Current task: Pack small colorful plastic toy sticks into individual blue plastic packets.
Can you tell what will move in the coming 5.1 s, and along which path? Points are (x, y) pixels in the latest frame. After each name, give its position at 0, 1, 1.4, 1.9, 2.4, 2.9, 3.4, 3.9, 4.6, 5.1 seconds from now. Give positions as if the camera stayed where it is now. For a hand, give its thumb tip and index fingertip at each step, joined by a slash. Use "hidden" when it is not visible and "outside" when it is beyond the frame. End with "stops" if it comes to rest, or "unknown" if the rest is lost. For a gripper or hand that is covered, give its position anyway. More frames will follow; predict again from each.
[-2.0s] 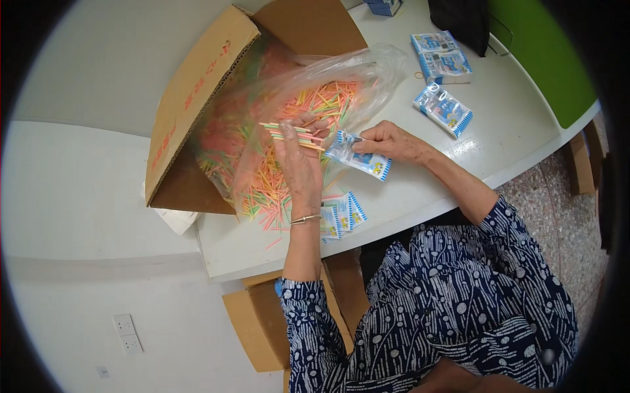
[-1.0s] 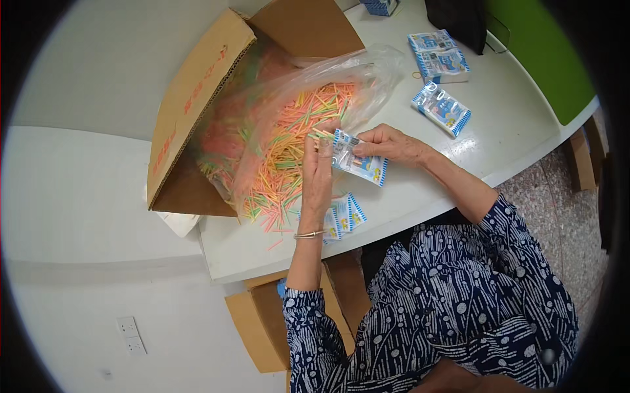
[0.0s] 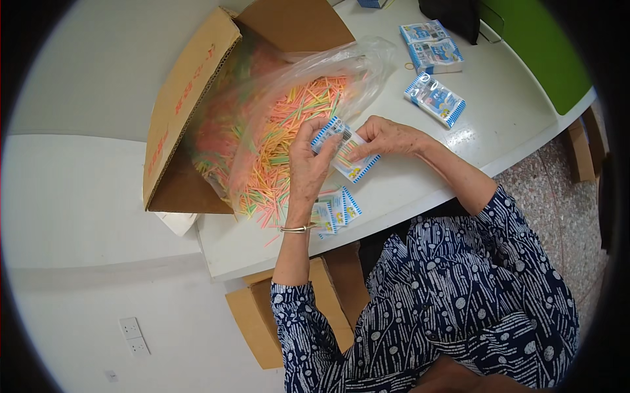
blue and clear plastic packet: (345, 149) (324, 213) (317, 225) stops
blue and clear plastic packet: (435, 99) (435, 96) (390, 128) (393, 157) (388, 114) (387, 120) (384, 125) (386, 123) (343, 103) (330, 105)
left hand: (339, 138)/(332, 124) (328, 193)/(309, 175) (369, 138)/(351, 118) (370, 150)/(369, 147) (360, 145)/(352, 135) (322, 169)/(316, 155) (310, 166)/(304, 150) (307, 154)/(303, 144) (311, 115)/(324, 117) (323, 114)/(328, 109)
right hand: (350, 160)/(350, 162) (439, 88)/(443, 81) (400, 126)/(400, 105) (398, 147)/(401, 148) (400, 104)/(410, 110) (394, 109)/(404, 116) (392, 114)/(399, 119) (393, 114)/(401, 119) (346, 106)/(339, 110) (337, 102)/(328, 99)

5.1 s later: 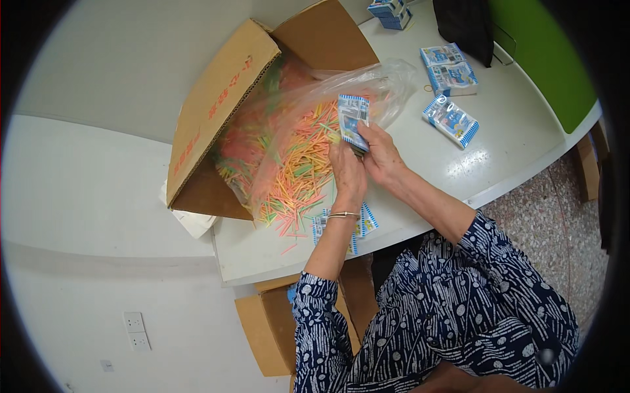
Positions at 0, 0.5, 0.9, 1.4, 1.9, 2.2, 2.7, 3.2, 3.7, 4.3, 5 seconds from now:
blue and clear plastic packet: (353, 123) (374, 152) (376, 160) (377, 162) (378, 164) (378, 163) (377, 151) (377, 142) (376, 148) (371, 163) (372, 163)
bunch of green and yellow plastic sticks: (336, 140) (307, 130) (333, 134) (329, 136) (350, 146) hidden hidden hidden hidden hidden hidden
few green plastic sticks: hidden hidden hidden hidden hidden hidden hidden hidden (322, 156) (329, 124) (363, 151)
left hand: (346, 131)/(351, 126) (304, 118)/(321, 116) (335, 124)/(351, 121) (338, 127)/(350, 126) (351, 138)/(357, 131) (365, 150)/(359, 136) (352, 158)/(349, 144) (339, 166)/(338, 161) (326, 160)/(325, 162) (336, 130)/(339, 134) (350, 141)/(352, 129)
right hand: (360, 120)/(351, 117) (381, 146)/(382, 154) (382, 156)/(378, 160) unknown

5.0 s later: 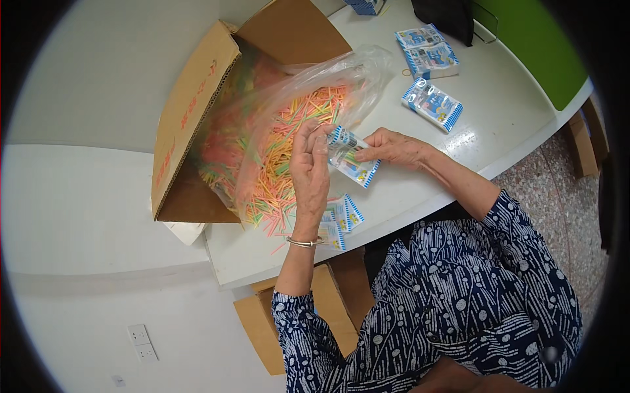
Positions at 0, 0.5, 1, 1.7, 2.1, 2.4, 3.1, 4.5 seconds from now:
blue and clear plastic packet: (351, 156) (352, 144) (344, 153) (347, 161) (348, 165) (348, 176) (316, 235) (320, 237)
blue and clear plastic packet: (432, 104) (432, 104) (432, 104) (432, 104) (432, 104) (432, 104) (431, 102) (343, 134)
left hand: (324, 137)/(326, 124) (335, 140)/(333, 126) (342, 149)/(339, 141) (349, 150)/(343, 140) (347, 164)/(338, 147) (348, 161)/(339, 153) (312, 225)/(294, 216) (273, 155)/(279, 152)
right hand: (356, 158)/(349, 164) (356, 150)/(347, 155) (355, 156)/(347, 157) (357, 168)/(351, 169) (358, 167)/(355, 173) (359, 179)/(359, 182) (436, 95)/(440, 85) (349, 128)/(342, 130)

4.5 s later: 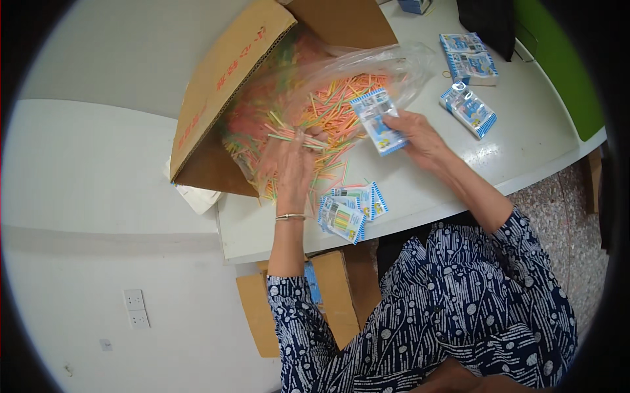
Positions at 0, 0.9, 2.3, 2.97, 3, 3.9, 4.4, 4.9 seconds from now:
blue and clear plastic packet: (379, 122) (348, 128) (365, 155) (366, 157) (367, 158) (363, 144) stops
bunch of colorful plastic sticks: (297, 138) (306, 138) (330, 139) (330, 142) (332, 143) hidden hidden hidden
left hand: (305, 131)/(311, 130) (300, 127)/(306, 119) (330, 134)/(342, 124) (334, 140)/(342, 131) (336, 140)/(344, 132) (333, 130)/(329, 119) (354, 135)/(340, 114) (362, 136)/(349, 113)
right hand: (385, 117)/(377, 118) (354, 129)/(350, 129) (368, 157)/(361, 162) (369, 158)/(360, 160) (369, 158)/(360, 160) (366, 142)/(353, 141) (363, 152)/(355, 152) (363, 155)/(359, 158)

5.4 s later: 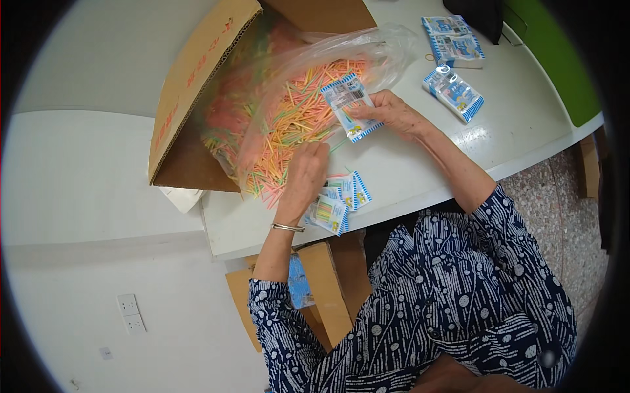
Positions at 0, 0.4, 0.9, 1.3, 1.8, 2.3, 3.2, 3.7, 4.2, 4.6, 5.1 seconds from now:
blue and clear plastic packet: (351, 107) (354, 104) (347, 118) (348, 132) (351, 147) (347, 147) (339, 163) (363, 177) stops
blue and clear plastic packet: (454, 94) (454, 94) (454, 94) (454, 94) (454, 94) (454, 94) (454, 94) (451, 91) (450, 89) (457, 76) (358, 122)
few colorful plastic sticks: hidden hidden hidden (285, 115) (326, 123) hidden hidden hidden hidden hidden hidden
left hand: (324, 160)/(326, 145) (324, 153)/(323, 142) (327, 162)/(324, 148) (288, 118)/(272, 101) (321, 124)/(321, 113) (313, 122)/(317, 117) (318, 158)/(317, 147) (311, 161)/(306, 139) (311, 146)/(308, 131) (303, 140)/(301, 124) (264, 118)/(269, 112)
right hand: (351, 114)/(350, 119) (351, 110)/(348, 115) (347, 121)/(347, 130) (348, 136)/(349, 144) (350, 150)/(344, 155) (345, 147)/(335, 150) (363, 124)/(359, 110) (451, 89)/(458, 75) (453, 80)/(461, 68) (462, 71)/(466, 64) (366, 117)/(368, 121)

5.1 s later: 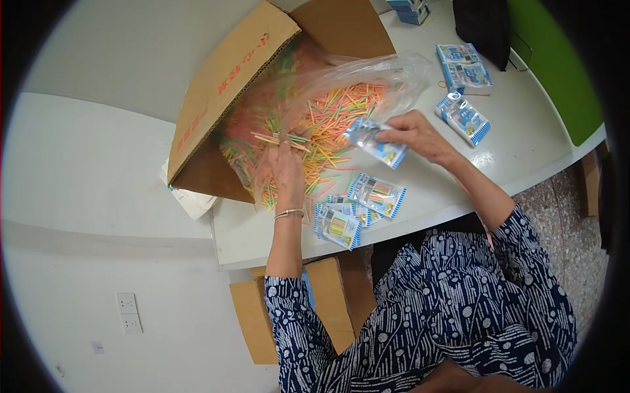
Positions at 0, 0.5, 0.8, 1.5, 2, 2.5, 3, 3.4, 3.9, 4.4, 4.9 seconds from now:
blue and clear plastic packet: (376, 142) (374, 151) (376, 154) (374, 157) (367, 145) (370, 145) (377, 127) (375, 129) (374, 140) (372, 150) (374, 152)
bunch of colorful plastic sticks: (282, 140) (308, 128) (319, 131) (332, 130) (343, 136) hidden hidden hidden hidden hidden hidden
small bunch of colorful plastic sticks: hidden hidden hidden hidden hidden hidden hidden hidden (306, 140) (317, 115) (342, 132)
left hand: (286, 133)/(291, 128) (310, 121)/(322, 118) (326, 125)/(338, 122) (345, 133)/(351, 126) (345, 137)/(339, 123) (351, 137)/(350, 126) (335, 168)/(338, 152) (333, 162)/(334, 149) (314, 146)/(312, 141) (313, 111)/(320, 110) (344, 128)/(351, 127)
right hand: (383, 138)/(384, 142) (376, 153)/(370, 155) (378, 156)/(369, 158) (374, 154)/(364, 155) (371, 138)/(362, 144) (373, 140)/(363, 143) (378, 135)/(380, 141) (378, 133)/(378, 139) (374, 142)/(373, 149) (373, 154)/(369, 162) (373, 155)/(366, 162)

